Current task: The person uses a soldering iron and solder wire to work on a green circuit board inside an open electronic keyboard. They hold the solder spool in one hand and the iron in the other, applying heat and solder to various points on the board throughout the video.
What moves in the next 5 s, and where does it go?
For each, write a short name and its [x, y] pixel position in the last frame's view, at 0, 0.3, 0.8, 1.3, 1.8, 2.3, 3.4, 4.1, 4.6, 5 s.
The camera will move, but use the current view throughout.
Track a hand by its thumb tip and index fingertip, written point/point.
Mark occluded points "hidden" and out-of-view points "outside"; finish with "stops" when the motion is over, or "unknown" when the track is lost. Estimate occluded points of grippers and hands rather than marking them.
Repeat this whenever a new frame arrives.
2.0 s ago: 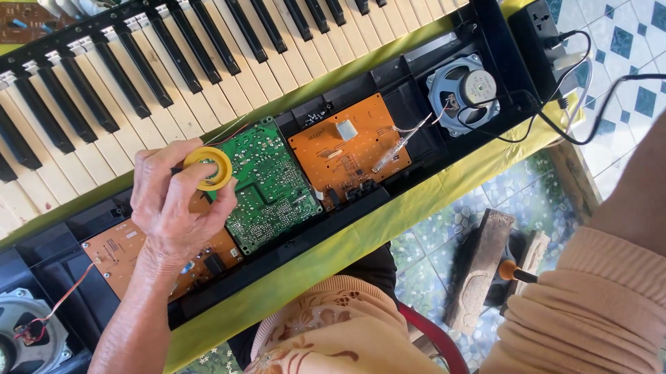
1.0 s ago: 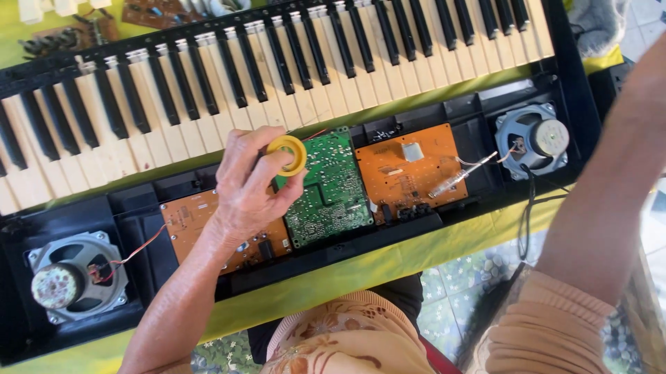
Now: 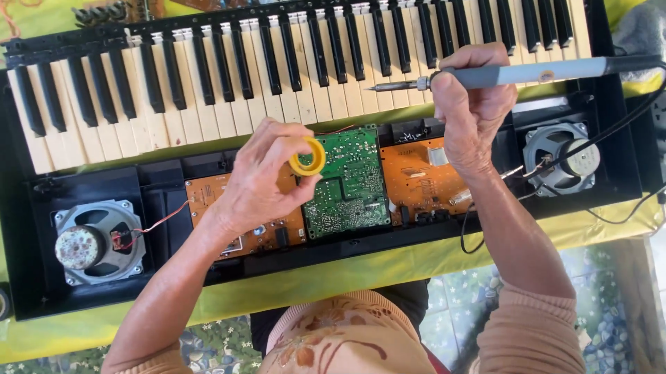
yellow solder wire spool: [307, 156] [288, 150] [295, 151] [277, 153] [279, 159] [275, 164] [275, 166] [282, 169] [282, 170] [286, 166]
gray and white soldering iron: [515, 74] [597, 123] [543, 139] [494, 153] [423, 134] [409, 158] [406, 163] [395, 170] [396, 170] [405, 166]
left hand: [310, 166]/[302, 148] [298, 158]/[285, 142] [303, 161]/[300, 148] [289, 164]/[283, 150] [289, 170]/[284, 159] [287, 179]/[277, 167] [286, 184]/[278, 168] [292, 187]/[284, 172] [292, 187]/[284, 172] [297, 183]/[288, 168]
right hand: [446, 77]/[449, 68] [584, 126]/[580, 117] [646, 194]/[655, 199] [404, 129]/[419, 114] [357, 134]/[364, 125] [347, 150]/[356, 139] [349, 153]/[357, 146] [342, 158]/[351, 151] [345, 157]/[353, 150] [350, 152]/[359, 144]

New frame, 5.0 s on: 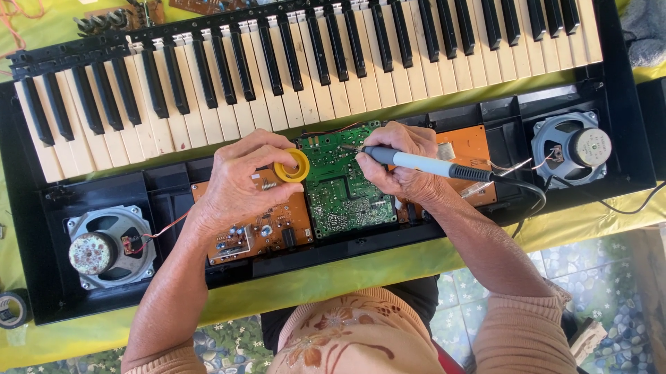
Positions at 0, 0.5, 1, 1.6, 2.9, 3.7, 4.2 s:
gray and white soldering iron: [412, 162] [410, 161] [409, 162] [411, 156] [412, 157] [409, 156] [421, 152]

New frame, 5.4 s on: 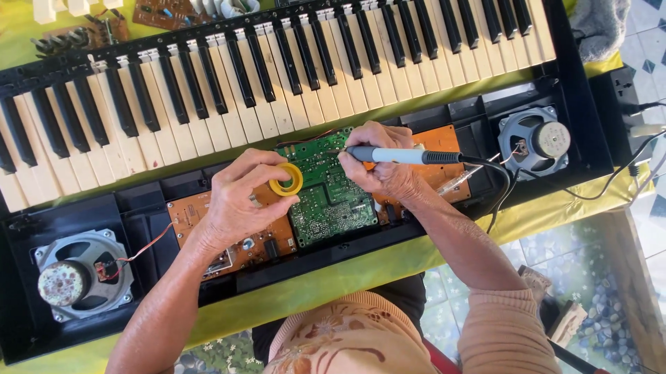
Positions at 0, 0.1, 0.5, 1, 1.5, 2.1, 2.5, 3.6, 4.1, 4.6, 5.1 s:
gray and white soldering iron: [392, 155] [392, 155] [393, 160] [433, 106] [410, 132] [406, 147] [396, 156] [392, 157] [390, 158] [396, 163] [426, 147]
left hand: [295, 191]/[287, 181] [295, 191]/[287, 182] [296, 190]/[287, 177] [295, 190]/[279, 169] [296, 191]/[282, 167] [289, 191]/[277, 170] [288, 191]/[276, 171] [288, 193]/[277, 170] [289, 191]/[279, 170] [289, 194]/[279, 172] [288, 194]/[273, 168]
right hand: [337, 149]/[347, 145] [337, 149]/[347, 146] [343, 145]/[352, 141] [371, 109]/[381, 105] [352, 136]/[362, 131] [347, 147]/[359, 140] [342, 156]/[353, 147] [338, 156]/[349, 147] [338, 157]/[347, 148] [342, 159]/[353, 149] [363, 142]/[373, 126]

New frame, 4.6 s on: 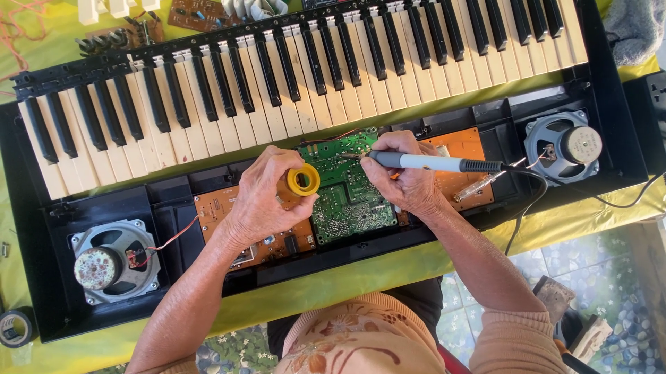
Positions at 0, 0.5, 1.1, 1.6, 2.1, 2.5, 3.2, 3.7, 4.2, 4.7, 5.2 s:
yellow solder wire spool: [303, 180] [302, 179] [310, 187] [311, 186] [315, 189] [316, 193] stops
gray and white soldering iron: [419, 162] [452, 146] [454, 181] [466, 206] [430, 230] [424, 244] [432, 231] [423, 240] stops
left hand: [311, 190]/[303, 167] [311, 189]/[297, 164] [318, 196]/[312, 171] [320, 194]/[314, 170] [323, 200]/[320, 177] [322, 202]/[322, 183] [320, 206]/[323, 185] stops
right hand: [365, 157]/[376, 147] [387, 139]/[397, 124] [395, 171]/[412, 155] [423, 193]/[417, 179] [389, 215]/[392, 201] [391, 227]/[392, 209] [393, 214]/[398, 201] [392, 220]/[400, 210] [391, 220]/[400, 214] stops

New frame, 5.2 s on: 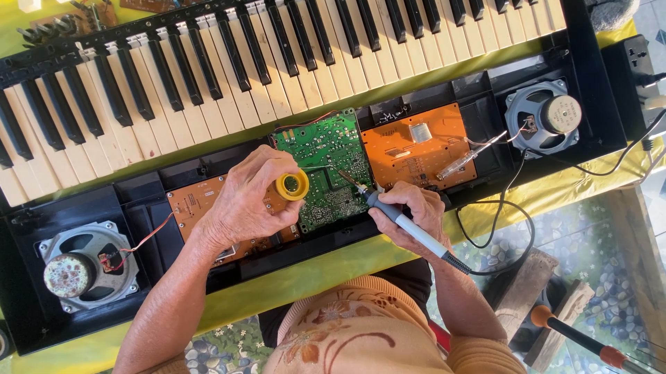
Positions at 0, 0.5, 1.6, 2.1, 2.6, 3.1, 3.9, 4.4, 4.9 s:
yellow solder wire spool: [291, 184] [292, 184] [283, 177] [280, 179] [273, 175] [275, 175] [267, 176] [264, 175] [261, 175]
gray and white soldering iron: [405, 222] [406, 222] [398, 217] [392, 218] [388, 208] [386, 211] [378, 209] [375, 210] [372, 213]
left hand: [298, 195]/[299, 174] [299, 194]/[298, 173] [292, 186]/[288, 166] [288, 187]/[286, 167] [286, 184]/[281, 162] [284, 186]/[281, 164] [276, 185]/[272, 163] [275, 185]/[269, 162] [272, 185]/[265, 159]
right hand: [374, 205]/[382, 200] [375, 204]/[384, 197] [368, 204]/[374, 191] [363, 204]/[369, 192] [359, 191]/[368, 183] [356, 192]/[363, 186] [352, 193]/[356, 183] [345, 195]/[348, 183] [345, 197]/[345, 186]

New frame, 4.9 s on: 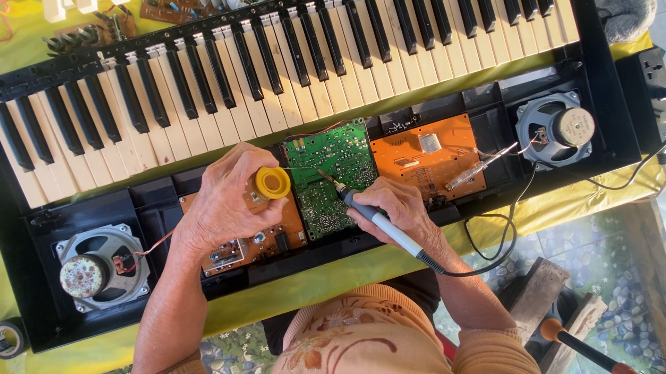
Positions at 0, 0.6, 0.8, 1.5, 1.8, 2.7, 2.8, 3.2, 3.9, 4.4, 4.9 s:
yellow solder wire spool: [272, 183] [265, 184] [264, 181] [296, 181] [295, 179] [290, 181] [291, 180] [290, 181] [297, 175] [303, 175] [297, 175]
gray and white soldering iron: [381, 222] [375, 224] [389, 222] [398, 217] [398, 217] [394, 216] [393, 216] [393, 217] [396, 212] stops
left hand: [282, 193]/[277, 168] [274, 194]/[269, 171] [278, 191]/[273, 168] [306, 188]/[301, 168] [305, 186]/[299, 166] [299, 187]/[294, 167] [299, 187]/[294, 167] [299, 188]/[294, 168] [309, 181]/[300, 164] stops
right hand: [353, 206]/[354, 195] [348, 210]/[348, 199] [362, 203]/[369, 195] [367, 196]/[377, 190] [368, 196]/[377, 190] [365, 196]/[373, 191] [365, 196]/[372, 191] [363, 198]/[370, 190] [366, 193]/[376, 183] stops

